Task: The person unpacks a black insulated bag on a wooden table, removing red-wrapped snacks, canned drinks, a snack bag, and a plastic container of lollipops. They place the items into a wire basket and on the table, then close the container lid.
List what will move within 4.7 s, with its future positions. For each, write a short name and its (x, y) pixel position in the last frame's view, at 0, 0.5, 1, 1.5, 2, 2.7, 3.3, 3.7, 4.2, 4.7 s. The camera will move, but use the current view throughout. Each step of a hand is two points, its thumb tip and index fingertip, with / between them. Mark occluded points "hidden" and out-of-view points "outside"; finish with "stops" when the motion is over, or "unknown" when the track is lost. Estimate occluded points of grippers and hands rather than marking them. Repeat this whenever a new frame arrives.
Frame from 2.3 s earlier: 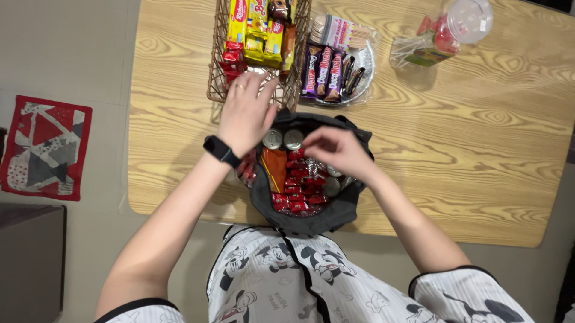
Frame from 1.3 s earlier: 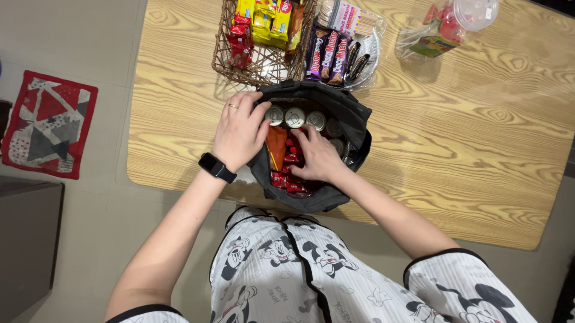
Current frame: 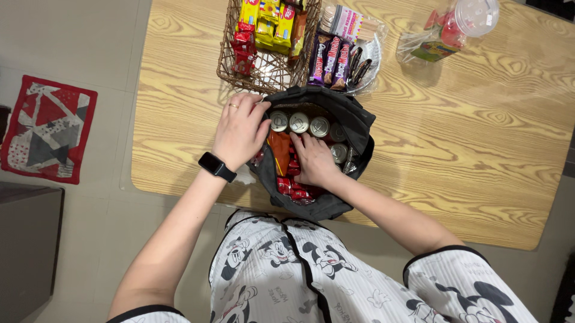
bunch of red snack packets: (296, 161) (301, 156) (300, 53) (261, 66) (260, 65) (267, 66) (263, 65) stops
left hand: (268, 122)/(267, 103) (244, 100)/(239, 81) (231, 79)/(226, 57) (237, 68)/(233, 45) (255, 89)/(254, 50) (257, 87)/(260, 52) (258, 90)/(256, 44) (253, 87)/(252, 45) (253, 78)/(248, 65) (256, 83)/(248, 60)
right hand: (297, 180)/(294, 132) (306, 180)/(305, 130) (305, 87)/(317, 17) (275, 96)/(265, 43) (265, 99)/(265, 36) (270, 96)/(273, 33) (314, 114)/(316, 110) (312, 165)/(309, 157) (311, 167)/(312, 164) (307, 178)/(305, 162)

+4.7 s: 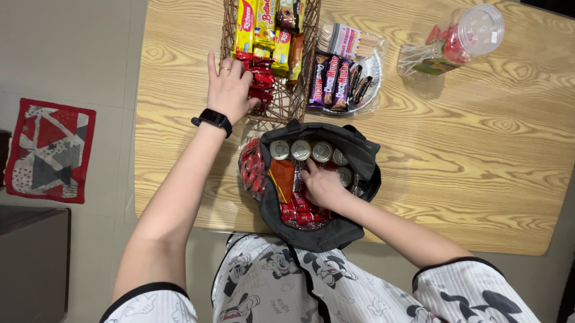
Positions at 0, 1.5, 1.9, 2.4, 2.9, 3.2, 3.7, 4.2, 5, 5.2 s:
red snack packet: hidden (291, 170) (284, 173) (280, 169) (283, 163) (277, 158) (250, 82) (252, 95) (263, 98) (266, 100)
red snack packet: hidden hidden (303, 194) (305, 176) (311, 169) (289, 154) (255, 86) (252, 102) (263, 106) (265, 111)
left hand: (256, 101)/(247, 79) (292, 172)/(292, 152) (284, 174)/(283, 154) (277, 168)/(274, 149) (282, 156)/(273, 141) (277, 140)/(280, 127) (248, 91)/(245, 61) (241, 112)/(244, 88) (244, 114)/(241, 96) (252, 108)/(250, 92)
right hand: (311, 193)/(309, 177) (301, 172)/(302, 169) (297, 179)/(304, 168) (306, 181)/(303, 175) (323, 173)/(330, 146) (297, 160)/(296, 114) (253, 91)/(249, 60) (256, 114)/(250, 86) (283, 104)/(282, 96) (284, 108)/(289, 102)

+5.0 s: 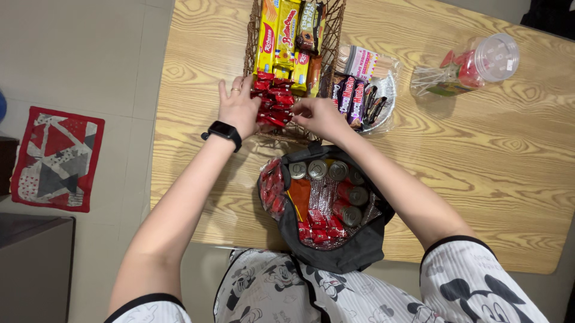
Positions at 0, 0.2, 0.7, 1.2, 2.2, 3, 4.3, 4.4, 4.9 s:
red snack packet: (275, 111) (278, 114) (270, 111) (262, 108) (274, 109) (266, 106) stops
red snack packet: (275, 120) (277, 124) (268, 121) (260, 118) (273, 118) (266, 115) stops
bunch of red snack packets: (321, 230) (321, 230) (321, 230) (321, 230) (321, 230) (319, 228) (306, 221) (306, 219) (313, 227)
left hand: (256, 127)/(253, 110) (265, 123)/(263, 106) (279, 122)/(279, 122) (246, 109)/(246, 111) (261, 117)/(260, 104) (307, 234)/(304, 204) (283, 212)/(284, 206) (287, 209)/(288, 202) (297, 226)/(297, 209)
right hand: (295, 119)/(294, 111) (296, 123)/(300, 117) (290, 132)/(284, 127) (272, 128)/(263, 121) (330, 217)/(324, 203) (329, 215)/(326, 205) (314, 229)/(306, 197) (313, 225)/(306, 194) (315, 232)/(311, 202)

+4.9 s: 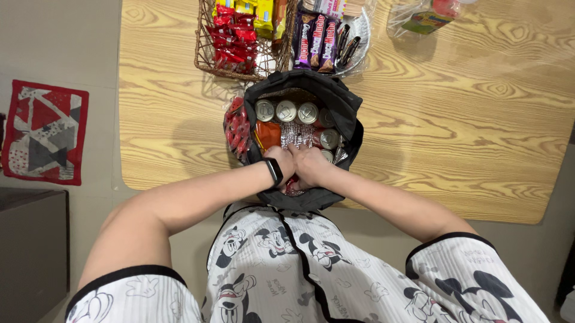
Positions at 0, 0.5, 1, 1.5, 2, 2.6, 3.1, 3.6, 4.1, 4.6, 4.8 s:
bunch of red snack packets: (293, 180) (295, 150) (300, 150) (291, 159) (294, 147) (294, 143) (297, 148) (296, 160) (296, 152) (302, 31) (278, 34)
left hand: (280, 185)/(280, 169) (286, 171)/(284, 170) (291, 164)/(290, 161) (281, 155)/(279, 152) (276, 165)/(275, 160) (291, 165)/(287, 167) (288, 163)/(285, 163) (294, 162)/(288, 158) (278, 98)/(279, 97) (259, 68)/(271, 60) (254, 69)/(261, 64)
right hand: (297, 188)/(293, 158) (297, 163)/(293, 130) (305, 169)/(294, 126) (294, 174)/(292, 130) (294, 170)/(297, 124) (299, 154)/(293, 122) (306, 174)/(290, 122) (297, 179)/(289, 129) (303, 177)/(300, 125) (308, 73)/outside (287, 71)/(287, 2)

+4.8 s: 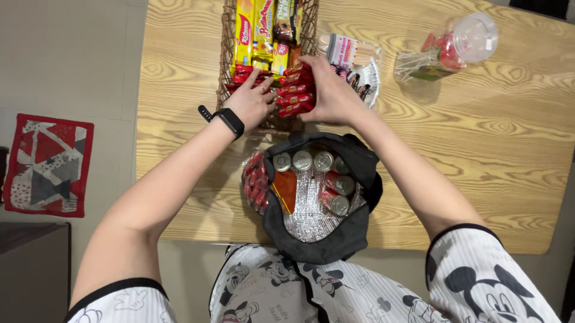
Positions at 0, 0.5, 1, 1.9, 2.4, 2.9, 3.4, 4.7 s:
bunch of red snack packets: (296, 91) (282, 102) (273, 99) (279, 101) (286, 98) (287, 97) (284, 96) hidden
left hand: (265, 110)/(271, 104) (270, 114)/(268, 107) (258, 100)/(261, 88) (257, 120)/(259, 116) (244, 121)/(242, 113) (248, 124)/(253, 116) (258, 118)/(259, 118) (296, 94)/(297, 69)
right hand: (301, 118)/(301, 57) (288, 125)/(282, 74) (279, 130)/(283, 69) (275, 95)/(272, 66) (284, 133)/(293, 123) (282, 126)/(286, 120) (279, 121)/(284, 114) (302, 107)/(299, 86)

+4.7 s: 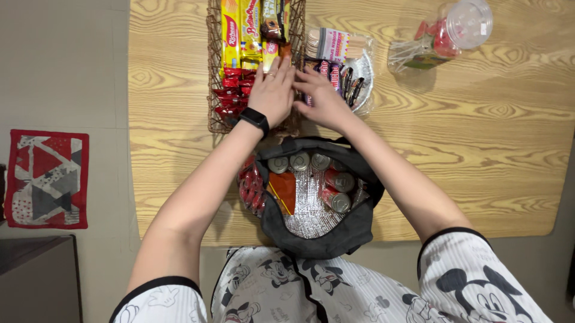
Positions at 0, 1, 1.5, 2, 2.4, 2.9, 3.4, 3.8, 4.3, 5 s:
orange snack bag: (282, 191) (282, 191) (282, 191) (275, 176) (280, 183) (333, 210) (470, 231) (570, 183) (481, 115) (448, 93)
left hand: (291, 92)/(290, 66) (293, 92)/(283, 57) (265, 205)/(272, 199) (251, 203)/(253, 203) (251, 198)/(256, 198) (292, 198)/(275, 163) (378, 199)/(370, 142) (429, 184)/(416, 110) (414, 141)/(408, 87) (419, 67)/(426, 7)
right hand: (297, 105)/(293, 83) (351, 148)/(354, 141) (275, 177)/(297, 156) (258, 170)/(296, 152) (262, 175)/(297, 152) (328, 177)/(332, 145) (402, 161)/(398, 128) (462, 164)/(459, 132) (446, 120)/(426, 110) (417, 108)/(412, 104)

